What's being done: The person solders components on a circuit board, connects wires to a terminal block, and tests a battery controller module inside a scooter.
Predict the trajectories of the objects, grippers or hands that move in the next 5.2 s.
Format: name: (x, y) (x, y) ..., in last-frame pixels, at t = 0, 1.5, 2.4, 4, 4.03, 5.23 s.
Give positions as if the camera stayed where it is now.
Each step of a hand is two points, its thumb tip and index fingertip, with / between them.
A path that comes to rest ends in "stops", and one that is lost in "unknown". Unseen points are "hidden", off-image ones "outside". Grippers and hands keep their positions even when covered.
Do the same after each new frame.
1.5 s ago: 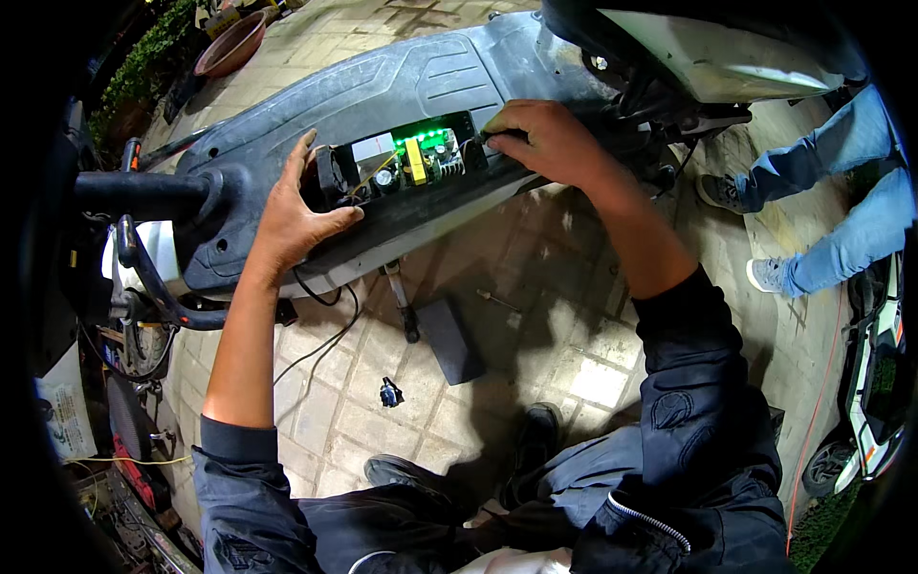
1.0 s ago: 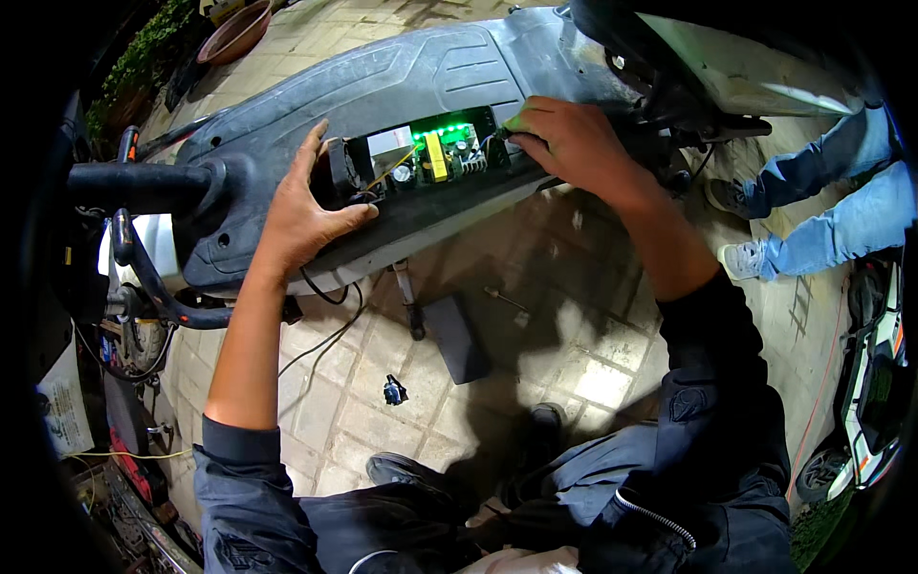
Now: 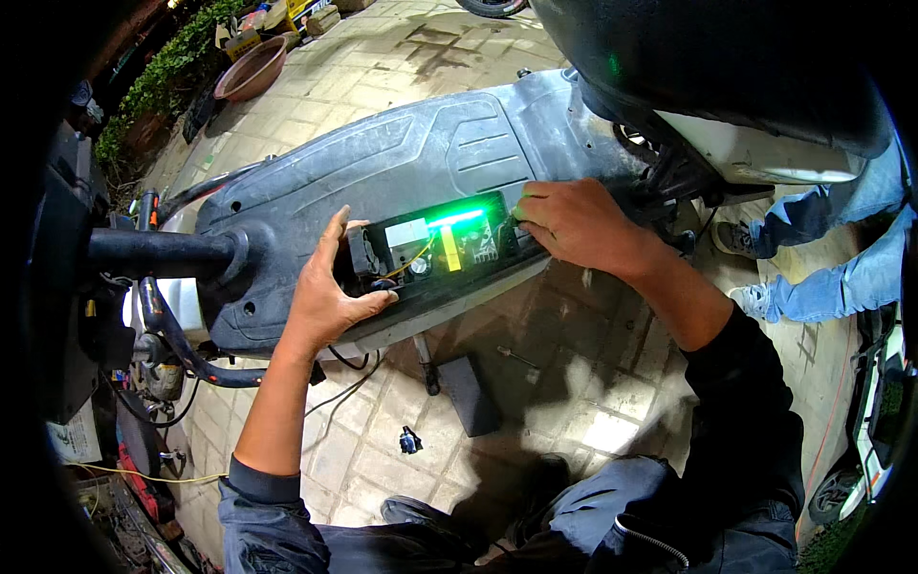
white power strip: hidden (260, 458) (259, 462) (294, 449) (290, 452) (278, 461)
black charging cable with connector: (519, 220) hidden (606, 331) hidden hidden (655, 305)
left hand: (387, 300)/(347, 207) (262, 475)/(259, 479) (262, 465)/(256, 462) (307, 451)/(301, 445) (303, 453)/(297, 447) (264, 473)/(263, 461)
right hand: (527, 228)/(534, 216) (532, 385)/(507, 359) (456, 465)/(453, 444) (350, 467)/(345, 454) (341, 469)/(336, 456) (731, 147)/(725, 128)

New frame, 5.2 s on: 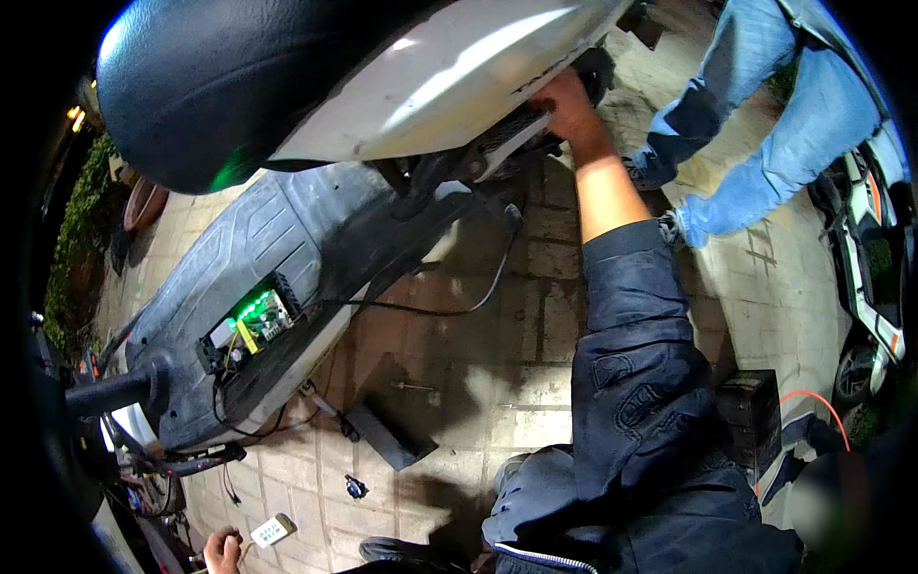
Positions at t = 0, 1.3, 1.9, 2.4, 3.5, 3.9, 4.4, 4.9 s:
black plastic charger case: (248, 326) (244, 337) (245, 328) (235, 333) outside hidden hidden hidden
green charger circuit board: (252, 323) (247, 331) (248, 322) (240, 324) outside hidden hidden hidden
black mains cord with plug: (251, 435) (251, 435) (251, 435) (251, 435) outside outside outside outside
black charging cable with connector: (452, 313) (465, 314) (468, 315) (485, 310) (330, 551) hidden hidden hidden
left hand: (233, 536)/(234, 528) (235, 387)/(193, 313) (219, 389)/(183, 319) (218, 391)/(182, 318) outside unknown
right hand: (535, 93)/(517, 77) (543, 98)/(525, 84) (503, 79)/(488, 63) (497, 80)/(497, 64) (216, 506)/(223, 471) unknown

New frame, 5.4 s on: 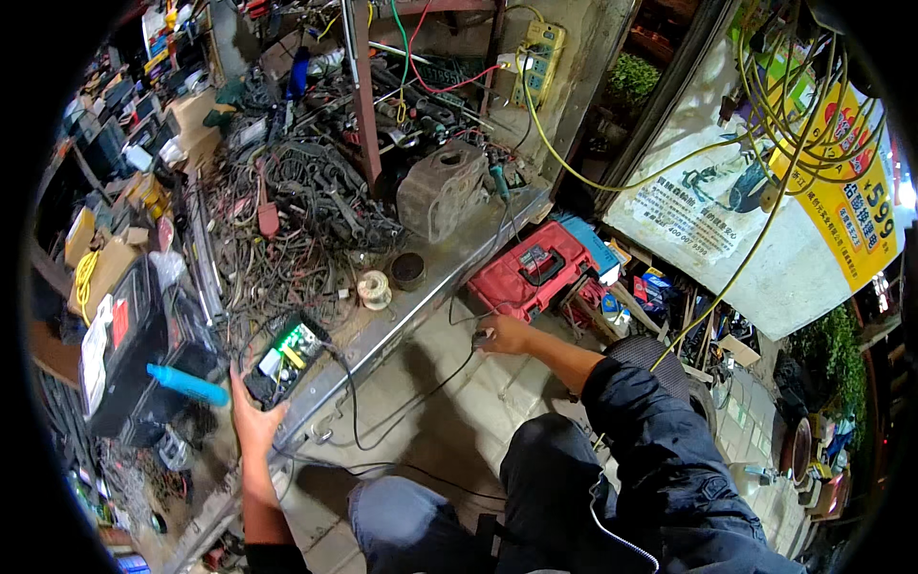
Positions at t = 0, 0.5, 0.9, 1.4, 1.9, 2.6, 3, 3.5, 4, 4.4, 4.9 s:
black plastic charger case: (285, 360) (284, 351) (292, 350) (299, 336) stops
green charger circuit board: (291, 354) (289, 348) (298, 350) (296, 340) (289, 341) (270, 353) (276, 349) stops
teal-handled soldering iron: (499, 179) (501, 180) (507, 176) (569, 182) (348, 289) (319, 306) (454, 266) (428, 263) (397, 290) (324, 349) (329, 357)
left hand: (282, 405)/(235, 362) (280, 399)/(231, 364) (286, 398)/(233, 361) (348, 381)/(338, 378) (331, 323)/(337, 324) (242, 358)/(240, 352) (256, 350)/(250, 345) (252, 345)/(249, 339) (258, 345)/(252, 339) (255, 346)/(249, 343) (247, 343)/(242, 346)
right hand: (483, 346)/(483, 333) (505, 204)/(511, 176) (519, 181)/(517, 171) (593, 195)/(585, 185) (394, 311)/(391, 280) (355, 337)/(353, 311) (482, 269)/(486, 261) (450, 265)/(454, 256) (468, 275)/(446, 270) (384, 353)/(371, 341) (380, 356)/(362, 353)

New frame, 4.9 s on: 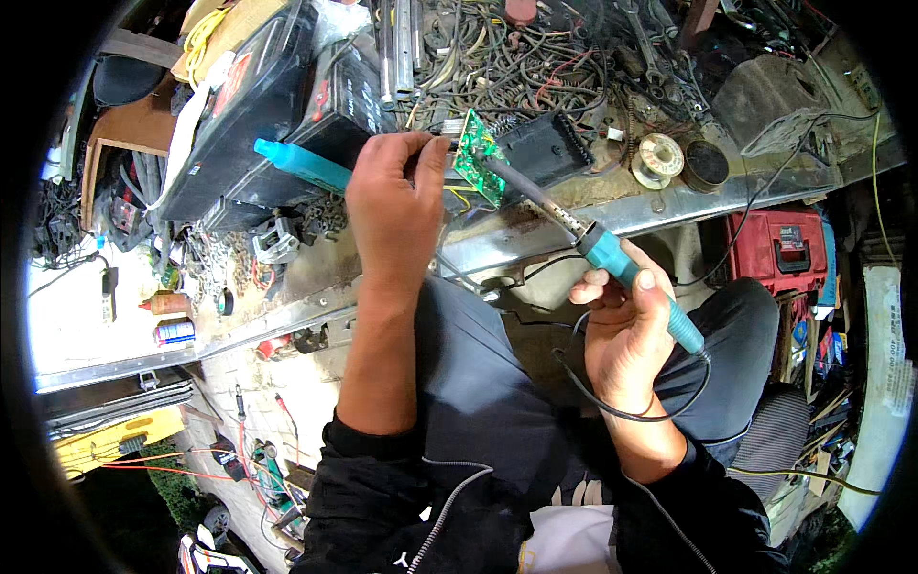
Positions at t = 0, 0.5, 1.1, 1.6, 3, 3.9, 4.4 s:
green charger circuit board: (479, 158) (452, 184) (492, 166) (493, 166) (502, 167) (507, 171) (515, 169)
teal-handled soldering iron: (617, 261) (626, 260) (625, 252) (617, 255) (631, 264) (655, 210) (529, 137)
left hand: (439, 143)/(427, 144) (387, 187)/(390, 187) (428, 183)/(434, 182) (433, 184)/(437, 183) (438, 185)/(439, 179) (442, 188)/(443, 175) (448, 186)/(449, 169)
right hand: (653, 273)/(616, 241) (665, 277)/(630, 238) (655, 270)/(631, 235) (649, 271)/(626, 237) (669, 280)/(641, 246) (686, 258)/(663, 192) (502, 221)/(507, 116)

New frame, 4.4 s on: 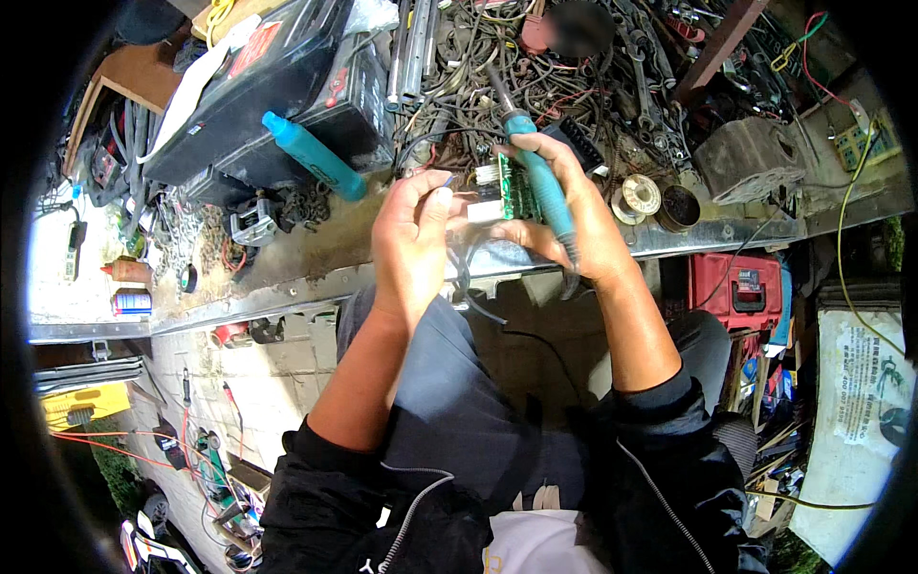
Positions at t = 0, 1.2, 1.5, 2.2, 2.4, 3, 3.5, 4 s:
green charger circuit board: (511, 188) (501, 196) (501, 195) (458, 202) (451, 201) (448, 202) (485, 187) (485, 188)
teal-handled soldering iron: (534, 161) (532, 164) (534, 163) (481, 163) (469, 160) (472, 173) (504, 162) (508, 164)
left hand: (445, 193)/(448, 177) (476, 215)/(470, 178) (475, 212)/(471, 180) (437, 234)/(433, 177) (423, 224)/(413, 177) (396, 229)/(403, 223) (410, 218)/(408, 206) (409, 201)/(417, 197)
right hand: (494, 235)/(518, 138) (495, 245)/(521, 145) (496, 244)/(520, 144) (465, 244)/(457, 146) (460, 246)/(443, 150) (460, 244)/(447, 154) (493, 229)/(481, 145) (490, 224)/(486, 142)

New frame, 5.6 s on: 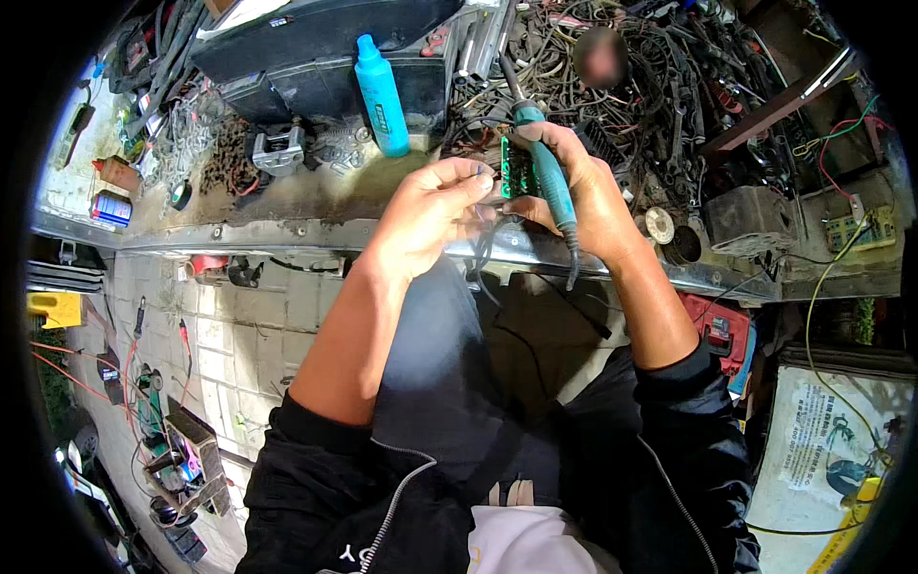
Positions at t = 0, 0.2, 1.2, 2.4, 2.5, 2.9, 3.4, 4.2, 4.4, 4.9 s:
teal-handled soldering iron: (542, 155) (547, 146) (660, 239) (626, 234) (626, 233) (624, 232) (626, 226) (648, 221) (666, 197) (551, 156)
left hand: (486, 176)/(490, 177) (487, 174)/(497, 170) (467, 170)/(484, 161) (464, 168)/(478, 162) (464, 169)/(478, 162) (465, 168)/(480, 159) (465, 168)/(480, 160) (466, 167)/(485, 161) (470, 170)/(486, 165) (487, 180)/(500, 175)
right hand: (519, 210)/(524, 134) (527, 202)/(529, 127) (695, 263)/(662, 218) (627, 238)/(622, 213) (629, 237)/(624, 212) (627, 237)/(623, 212) (630, 234)/(626, 204) (665, 229)/(651, 198) (687, 222)/(671, 177) (523, 223)/(537, 142)

